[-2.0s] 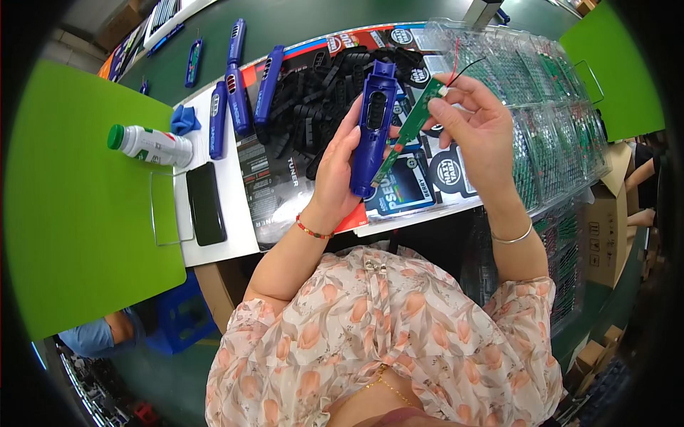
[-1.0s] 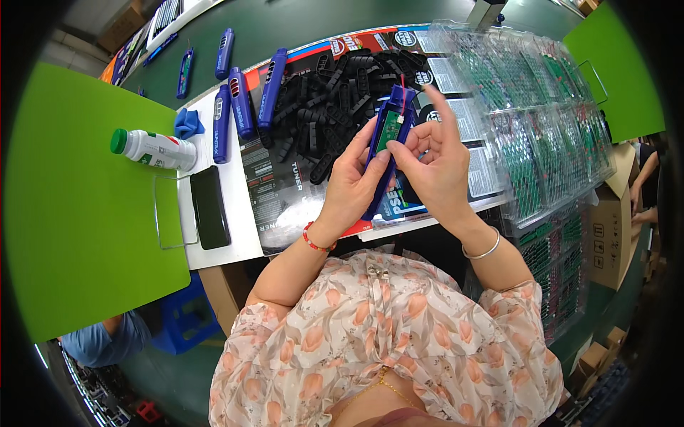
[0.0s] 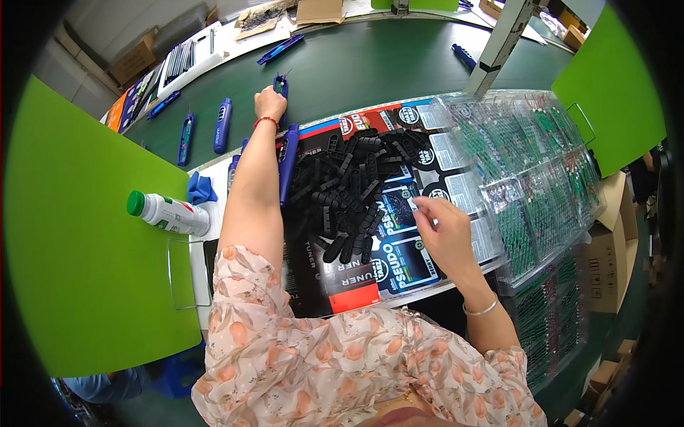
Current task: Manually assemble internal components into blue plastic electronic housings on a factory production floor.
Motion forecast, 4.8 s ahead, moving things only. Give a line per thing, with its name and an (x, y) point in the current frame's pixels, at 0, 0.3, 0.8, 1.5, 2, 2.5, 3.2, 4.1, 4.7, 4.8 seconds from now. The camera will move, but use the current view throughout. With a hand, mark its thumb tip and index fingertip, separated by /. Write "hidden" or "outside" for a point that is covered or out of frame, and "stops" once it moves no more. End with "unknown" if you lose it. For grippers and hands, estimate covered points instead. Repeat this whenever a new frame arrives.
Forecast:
blue plastic housing: (280, 90) (186, 143) stops
blue plastic housing: (222, 125) (223, 123) (259, 120) (411, 256) (425, 246) (434, 226) (433, 228) (404, 240) stops
green circuit board with wires: (279, 89) (186, 142) stops
green circuit board with wires: hidden hidden hidden hidden hidden (551, 123) (539, 109) (425, 246) (415, 248) (413, 247)
black plastic button insert: hidden (398, 159) (420, 190) (407, 231) (419, 218) (408, 206) (408, 208) (405, 213) stops
left hand: (278, 92)/(273, 87) (233, 106)/(226, 105) (257, 103)/(250, 88) (388, 242)/(390, 214) (397, 239)/(398, 211) (397, 223)/(396, 196) (396, 223)/(397, 198) (386, 230)/(392, 203) (391, 232)/(398, 205) (391, 232)/(398, 205)
right hand: (419, 214)/(418, 202) (405, 166)/(399, 155) (426, 199)/(425, 186) (415, 233)/(413, 222) (417, 224)/(422, 211) (540, 128)/(541, 127) (527, 113)/(528, 118) (432, 218)/(432, 193) (422, 222)/(421, 201) (422, 221)/(422, 201)

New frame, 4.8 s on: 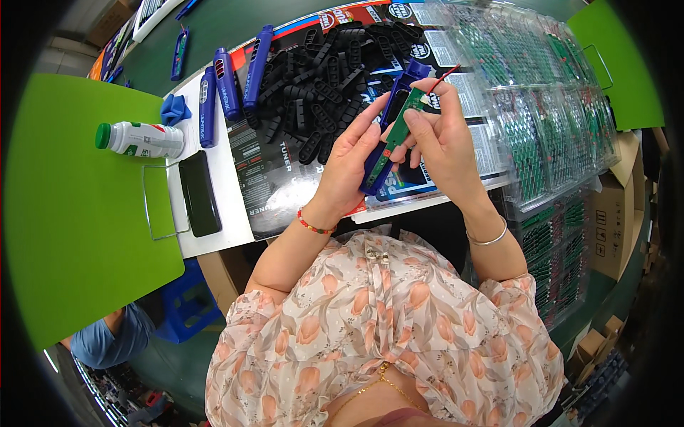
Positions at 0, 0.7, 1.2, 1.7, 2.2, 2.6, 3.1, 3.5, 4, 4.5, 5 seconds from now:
blue plastic housing: (390, 128) (390, 136) (352, 76) outside outside (216, 9) stops
blue plastic housing: outside outside outside outside outside outside (410, 7) (449, 135) (464, 153) (518, 159) (507, 138)
green circuit board with wires: (398, 133) (389, 136) (351, 74) outside outside (217, 8) stops
black plastic button insert: hidden hidden hidden hidden hidden (413, 138) (441, 70) (421, 101) (428, 114) (433, 112) (413, 106)
left hand: (375, 126)/(384, 97) (378, 133)/(384, 103) (342, 99)/(336, 68) (222, 7)/outside outside outside (372, 94)/(368, 28) (406, 178)/(401, 94) (408, 151)/(402, 107) (410, 129)/(418, 102) (393, 122)/(398, 100)
right hand: (411, 109)/(411, 89) (408, 114)/(406, 88) (410, 117)/(433, 68) (392, 101)/(402, 84) (403, 128)/(388, 94) (410, 142)/(413, 129) (447, 71)/(457, 56) (427, 104)/(431, 82) (427, 120)/(434, 103) (573, 80)/(572, 78) (573, 114)/(584, 119)

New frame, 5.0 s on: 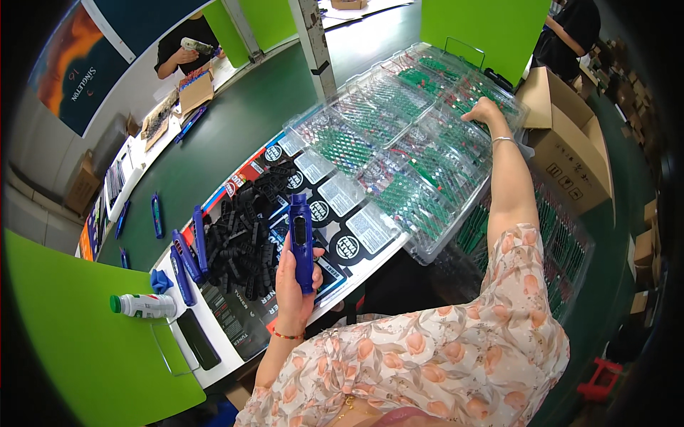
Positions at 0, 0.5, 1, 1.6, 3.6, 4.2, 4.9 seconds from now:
blue plastic housing: (301, 243) (301, 247) (300, 247) (295, 261) (193, 191) (185, 172) (171, 196)
green circuit board with wires: hidden (467, 105) (469, 113) (337, 231) (191, 183) (183, 170) (171, 196)
left hand: (288, 251)/(291, 230) (287, 254)/(291, 234) (286, 253)/(291, 233) (297, 258)/(304, 232) (199, 187)/(198, 174) (190, 172)/(187, 176) (195, 219)/(179, 209)
right hand: (464, 119)/(477, 112) (463, 112)/(473, 101) (472, 103)/(474, 100) (353, 192)/(352, 172) (329, 234)/(327, 214) (321, 244)/(316, 233) (365, 203)/(363, 191)

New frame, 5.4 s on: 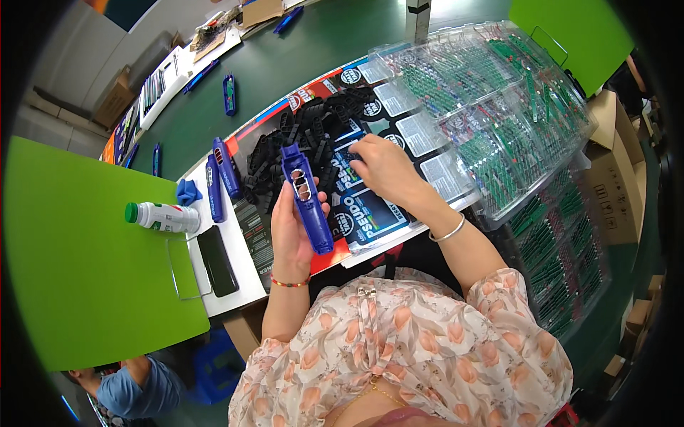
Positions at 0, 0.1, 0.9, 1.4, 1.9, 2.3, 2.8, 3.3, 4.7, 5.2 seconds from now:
blue plastic housing: (307, 201) (300, 208) (340, 209) (356, 211) (371, 207) (372, 201) (368, 200) (371, 201) (340, 181) (319, 165)
green circuit board with wires: hidden hidden hidden hidden (499, 136) (513, 124) (387, 204) (375, 208) (342, 172) (321, 155)
black plastic button insert: (352, 158) (340, 167) (338, 195) (354, 192) (369, 190) (371, 184) (367, 183) (372, 184) hidden hidden
left hand: (283, 182)/(302, 175) (277, 193)/(296, 185) (328, 193)/(334, 173) (355, 204)/(353, 175) (358, 190)/(372, 177) (357, 188)/(369, 169) (352, 188)/(360, 165) (358, 190)/(367, 165) (338, 167)/(343, 149) (321, 152)/(320, 135)
right hand: (356, 163)/(356, 152) (343, 172)/(342, 161) (342, 182)/(339, 179) (361, 189)/(357, 173) (498, 128)/(502, 122) (512, 108)/(518, 93) (401, 181)/(395, 161) (388, 183)/(381, 167) (363, 186)/(385, 129) (377, 185)/(383, 145)

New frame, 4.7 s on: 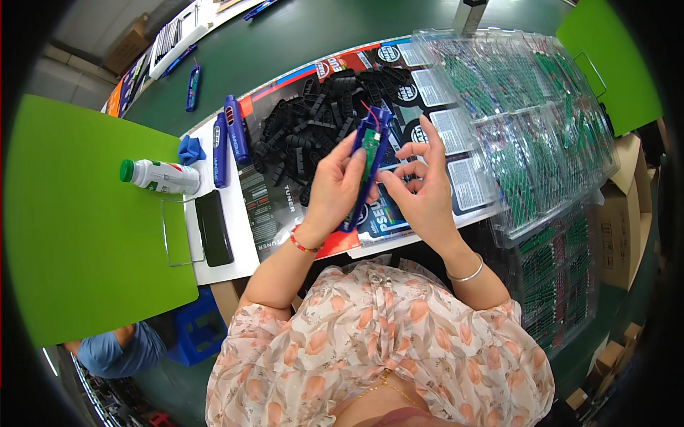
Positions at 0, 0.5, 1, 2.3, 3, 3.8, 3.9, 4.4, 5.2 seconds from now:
blue plastic housing: (363, 168) (337, 141) (322, 140) (350, 175) (354, 182) (342, 182) stops
green circuit board with wires: (367, 157) (339, 128) (322, 126) (350, 162) (352, 180) (342, 190) (342, 191) (334, 190) (340, 183)
left hand: (364, 151)/(371, 131) (347, 131)/(347, 112) (340, 133)/(334, 108) (368, 167)/(358, 128) (372, 180)/(372, 137) (338, 162)/(360, 132) (337, 162)/(359, 132) (336, 161)/(361, 133) (347, 164)/(360, 137)
right hand: (387, 177)/(422, 120) (400, 177)/(415, 136) (391, 179)/(398, 142) (377, 148)/(379, 134) (377, 137)/(379, 124) (364, 149)/(364, 140) (362, 147)/(364, 139) (354, 144)/(356, 139) (367, 155)/(362, 135)

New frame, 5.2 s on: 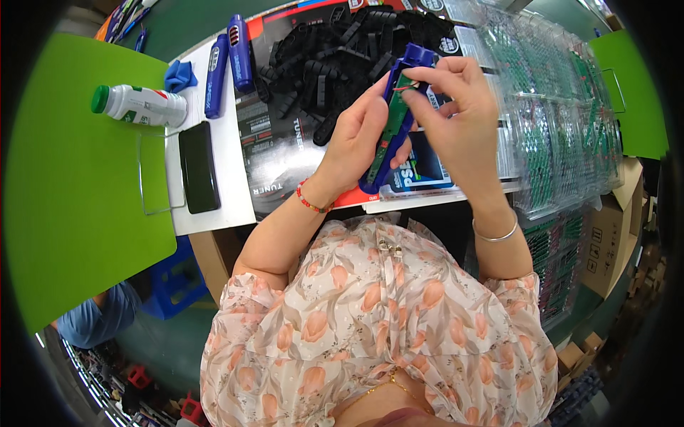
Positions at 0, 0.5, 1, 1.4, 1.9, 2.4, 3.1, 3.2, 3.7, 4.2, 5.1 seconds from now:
blue plastic housing: (394, 120) (409, 112) outside outside outside stops
blue plastic housing: (240, 53) (240, 53) (240, 53) (240, 53) (224, 44) (450, 123) (517, 249) (534, 257) (564, 220) (556, 207) (476, 172)
green circuit board with wires: (392, 122) (406, 103) outside outside outside stops
green circuit board with wires: hidden hidden hidden hidden hidden hidden hidden hidden (622, 163) (612, 127) (506, 186)
black plastic button insert: hidden hidden hidden (389, 79) (405, 105) (413, 84) (456, 156) (469, 160) (492, 153) (460, 134) (455, 134)
left hand: (387, 103)/(401, 76) (394, 113)/(393, 69) outside outside (253, 32)/(241, 25) (333, 73)/(340, 47) (439, 173)/(443, 135) (451, 177)/(456, 139) (488, 169)/(491, 135) (462, 154)/(462, 125) (436, 140)/(447, 114)
right hand: (411, 97)/(413, 73) (405, 93)/(448, 31) (413, 108)/(415, 84) (395, 91)/(392, 75) (405, 108)/(404, 90) (419, 84)/(424, 67) (453, 159)/(481, 132) (466, 163)/(497, 133) (530, 139)/(538, 118) (593, 107)/(590, 110) (497, 154)/(503, 119)

